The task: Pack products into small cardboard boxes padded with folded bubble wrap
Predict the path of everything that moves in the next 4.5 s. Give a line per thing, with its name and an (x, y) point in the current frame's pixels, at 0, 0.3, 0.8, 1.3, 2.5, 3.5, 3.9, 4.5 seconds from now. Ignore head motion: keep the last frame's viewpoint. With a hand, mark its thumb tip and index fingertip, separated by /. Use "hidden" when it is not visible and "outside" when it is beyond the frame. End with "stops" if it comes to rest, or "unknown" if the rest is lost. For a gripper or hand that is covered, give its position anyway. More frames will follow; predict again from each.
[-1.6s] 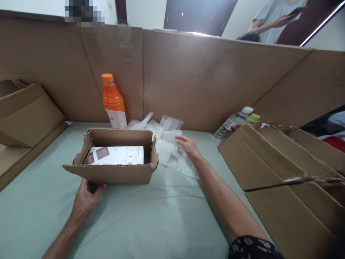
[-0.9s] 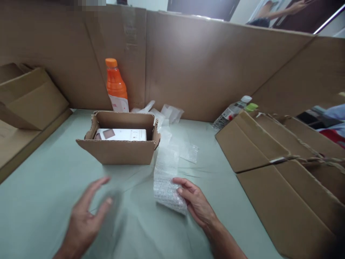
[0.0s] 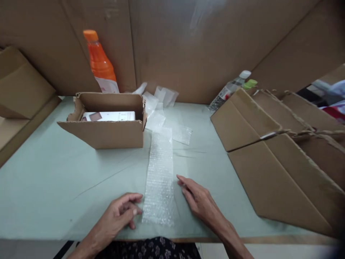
long bubble wrap strip: (160, 176) (158, 174) (159, 174) (157, 172) (156, 191) (156, 168) (147, 108) (144, 117)
left hand: (137, 205)/(141, 198) (136, 218)/(151, 204) (143, 191)/(146, 176) (143, 199)/(150, 188) (145, 190)/(151, 177) (119, 169)/(120, 151) (98, 126)/(88, 105) (98, 126)/(93, 110)
right hand: (187, 188)/(176, 176) (174, 211)/(162, 208) (180, 198)/(178, 191) (165, 195)/(159, 191) (164, 189)/(158, 182) (167, 164)/(165, 161) (149, 96)/(148, 94) (141, 112)/(141, 117)

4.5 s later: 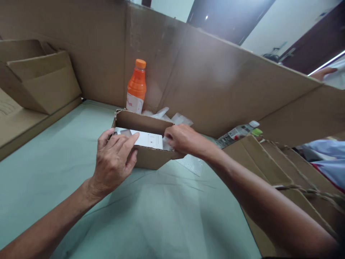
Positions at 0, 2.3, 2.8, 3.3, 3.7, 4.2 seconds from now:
cardboard box with white carton: (148, 143) outside hidden hidden hidden hidden
cardboard box with tissue packs: (253, 160) (253, 160) (253, 160) (253, 160) (255, 169) (228, 182)
left hand: (133, 149)/(139, 135) outside unknown
right hand: (170, 141)/(168, 145) (28, 150)/(26, 123) (70, 165)/(64, 161) (138, 195)/(135, 187) (267, 170)/(271, 166) (254, 194)/(249, 194)

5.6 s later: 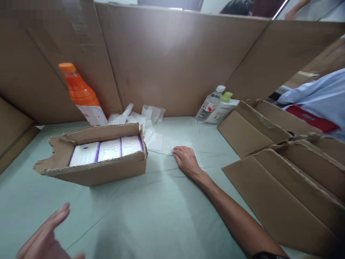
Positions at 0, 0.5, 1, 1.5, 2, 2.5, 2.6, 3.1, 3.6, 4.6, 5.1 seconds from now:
short bubble wrap sheet: hidden hidden hidden (155, 129) (170, 141) (148, 207) (143, 213) (115, 200) (121, 199) (87, 139) (104, 151)
right hand: (175, 155)/(171, 154) (174, 155)/(170, 152) (157, 144)/(155, 139) (155, 126)/(155, 125) (178, 132)/(178, 137) (158, 249)/(158, 249) (161, 244)/(159, 248) (123, 209)/(117, 206) (163, 194)/(162, 192) (132, 136)/(123, 136) (132, 142)/(135, 144)

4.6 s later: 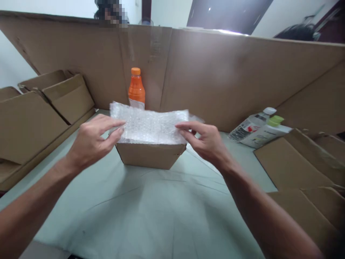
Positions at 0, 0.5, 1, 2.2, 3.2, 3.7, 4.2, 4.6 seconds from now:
cardboard box with tissue packs: (152, 150) (152, 150) (152, 150) (103, 128) (96, 112) stops
short bubble wrap sheet: (151, 125) (151, 139) (150, 135) (150, 135) (150, 135) hidden hidden hidden
cardboard box with red snack bags: (310, 216) (310, 216) (310, 216) (310, 216) (310, 216) (310, 216) outside (256, 210)
right hand: (182, 132)/(175, 131) (173, 139)/(178, 141) (187, 129)/(185, 137) (119, 134)/(118, 127) (98, 145)/(99, 138) (138, 201)/(138, 188) outside (227, 217)/(217, 216)

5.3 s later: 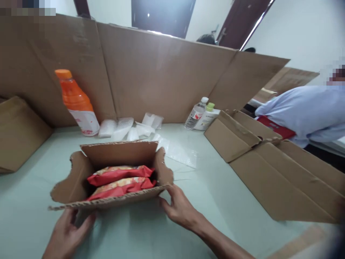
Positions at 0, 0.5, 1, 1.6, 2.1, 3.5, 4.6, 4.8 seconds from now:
cardboard box with red snack bags: (114, 178) (113, 170) (112, 161) stops
long bubble wrap strip: (178, 153) (174, 150) (167, 177) (167, 200) (165, 186) (164, 195) (153, 227) (159, 249)
right hand: (162, 198)/(152, 183) (171, 163)/(170, 155) (166, 180)/(167, 188) (165, 170)/(162, 171) (167, 156)/(165, 147) (178, 215)/(172, 205) (167, 225)/(160, 218) (168, 220)/(158, 208)

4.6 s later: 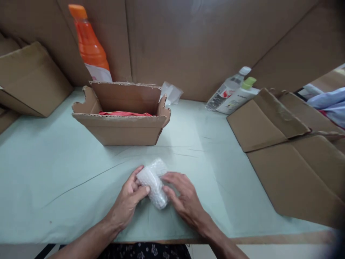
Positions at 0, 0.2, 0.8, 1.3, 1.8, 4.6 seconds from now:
cardboard box with red snack bags: (124, 117) (124, 117) (124, 117) (124, 108) (115, 103) hidden
long bubble wrap strip: (154, 183) (157, 199) (148, 188) (146, 97) (143, 105) hidden
left hand: (149, 185)/(142, 167) (151, 192)/(146, 169) (139, 198)/(148, 175) (100, 133)/(94, 109) (92, 133)/(62, 103) unknown
right hand: (167, 185)/(162, 179) (169, 180)/(162, 171) (155, 184)/(157, 185) (154, 94)/(156, 97) (157, 100)/(148, 100) (220, 156)/(214, 151)

